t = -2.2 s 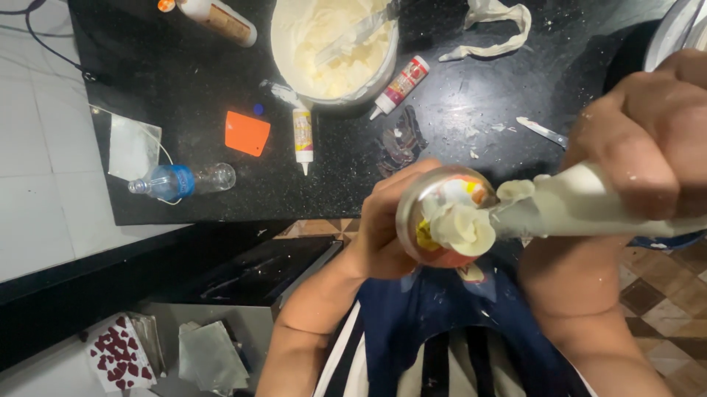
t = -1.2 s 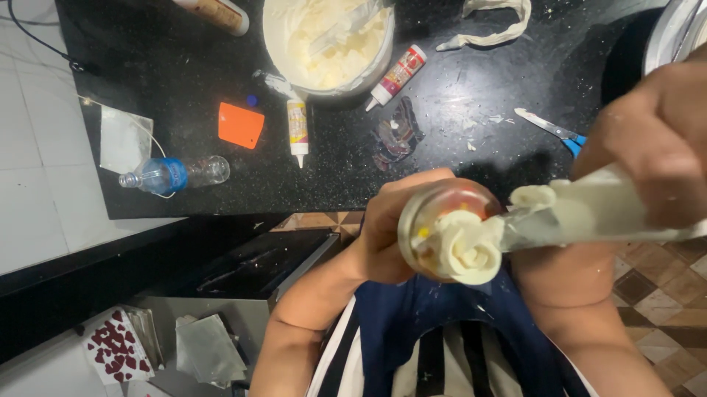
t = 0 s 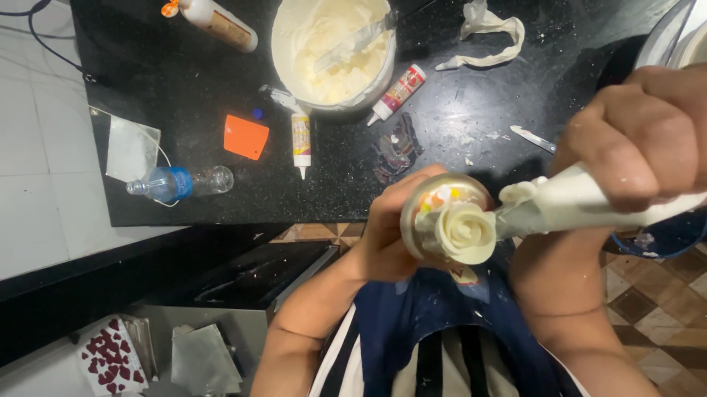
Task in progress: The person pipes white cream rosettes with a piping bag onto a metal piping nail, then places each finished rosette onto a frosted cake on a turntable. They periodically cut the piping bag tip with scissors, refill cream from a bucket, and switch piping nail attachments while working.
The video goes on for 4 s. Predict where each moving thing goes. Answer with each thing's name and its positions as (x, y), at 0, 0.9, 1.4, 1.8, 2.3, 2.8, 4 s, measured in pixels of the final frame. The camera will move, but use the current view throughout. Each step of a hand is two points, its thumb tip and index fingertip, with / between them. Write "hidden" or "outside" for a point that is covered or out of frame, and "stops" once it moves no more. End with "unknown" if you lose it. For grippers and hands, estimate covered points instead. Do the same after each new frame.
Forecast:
round metal piping nail: (446, 218) (453, 222) (449, 226) (447, 222) (434, 225) (375, 199) (295, 209)
white cream piping bag: (580, 202) (585, 209) (577, 212) (568, 211) (541, 190) (481, 131) (396, 125)
piped cream rose: (465, 233) (471, 233) (469, 241) (467, 235) (453, 235) (393, 210) (302, 201)
left hand: (471, 272)/(474, 212) (470, 267)/(477, 223) (462, 253)/(477, 216) (461, 249)/(474, 214) (451, 260)/(463, 219) (376, 213)/(389, 193) (300, 212)/(295, 197)
right hand: outside outside outside outside outside/(694, 159) (600, 59)/(575, 91) (477, 64)/(499, 75)

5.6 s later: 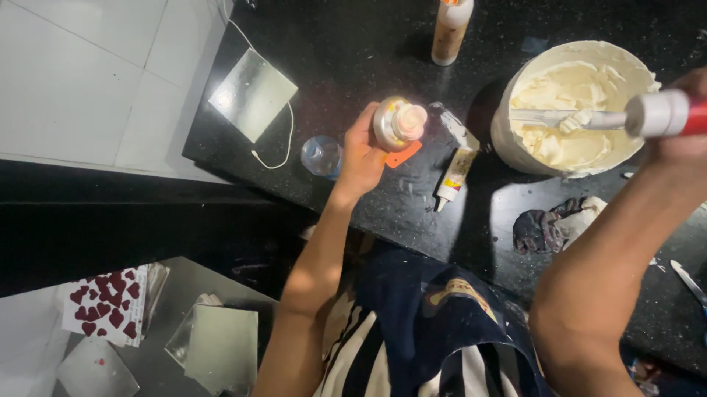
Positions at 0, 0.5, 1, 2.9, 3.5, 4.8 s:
round metal piping nail: (394, 122) (395, 121) (396, 127) (416, 153) (415, 177) (398, 257)
piped cream rose: (410, 120) (409, 118) (409, 124) (430, 154) (426, 180) (407, 252)
red and white colour spray bottle: hidden hidden (664, 94) hidden (616, 134) (520, 202)
blue-handled scissors: (693, 287) (693, 287) (693, 287) (693, 287) (693, 287) (580, 285)
left hand: (402, 136)/(403, 112) (407, 133)/(404, 108) (402, 141)/(403, 111) (415, 159)/(426, 136) (427, 193)/(427, 156) (400, 262)/(393, 239)

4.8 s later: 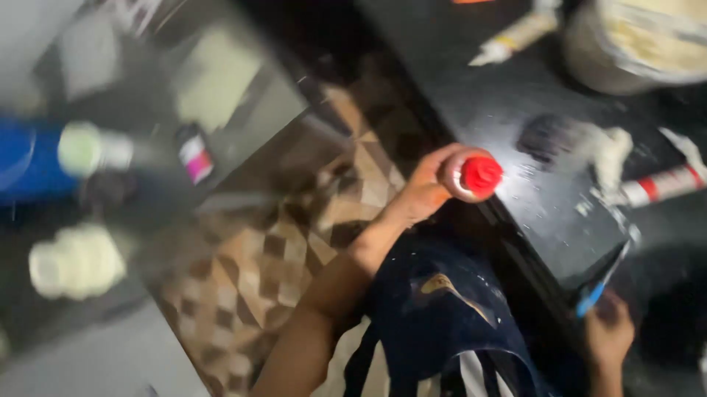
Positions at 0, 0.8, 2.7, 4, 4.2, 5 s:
round metal piping nail: (468, 175) (415, 331) (434, 378) (402, 383) (396, 380) (413, 245)
piped cream rose: (482, 174) (422, 315) hidden hidden hidden hidden
blue-handled scissors: (600, 285) (508, 307) hidden hidden hidden (600, 204)
left hand: (467, 181)/(474, 154) (420, 341)/(401, 323) (440, 383)/(430, 373) (401, 384)/(396, 381) (402, 386)/(393, 375) (412, 256)/(413, 240)
right hand: (583, 302)/(601, 295) (554, 343)/(527, 325) unknown

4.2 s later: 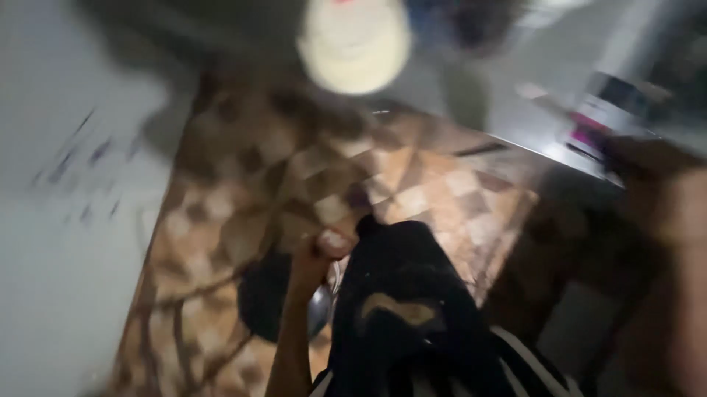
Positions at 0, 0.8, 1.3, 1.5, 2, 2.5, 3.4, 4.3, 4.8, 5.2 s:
round metal piping nail: (333, 244) (466, 104) outside outside outside outside outside outside outside outside
blue-handled scissors: hidden (696, 216) (631, 272) stops
left hand: (335, 253)/(332, 237) (455, 117)/(472, 97) outside outside outside outside outside outside outside outside
right hand: (621, 177)/(625, 143) outside outside outside outside outside outside unknown

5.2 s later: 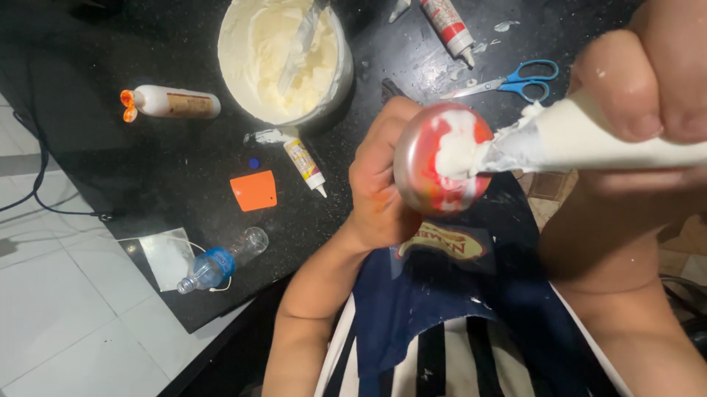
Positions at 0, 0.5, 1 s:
round metal piping nail: (443, 159) (450, 175) (456, 199)
white cream piping bag: hidden (609, 153) (599, 188)
left hand: (469, 180)/(447, 139) (478, 198)/(467, 157) (486, 240)/(484, 171)

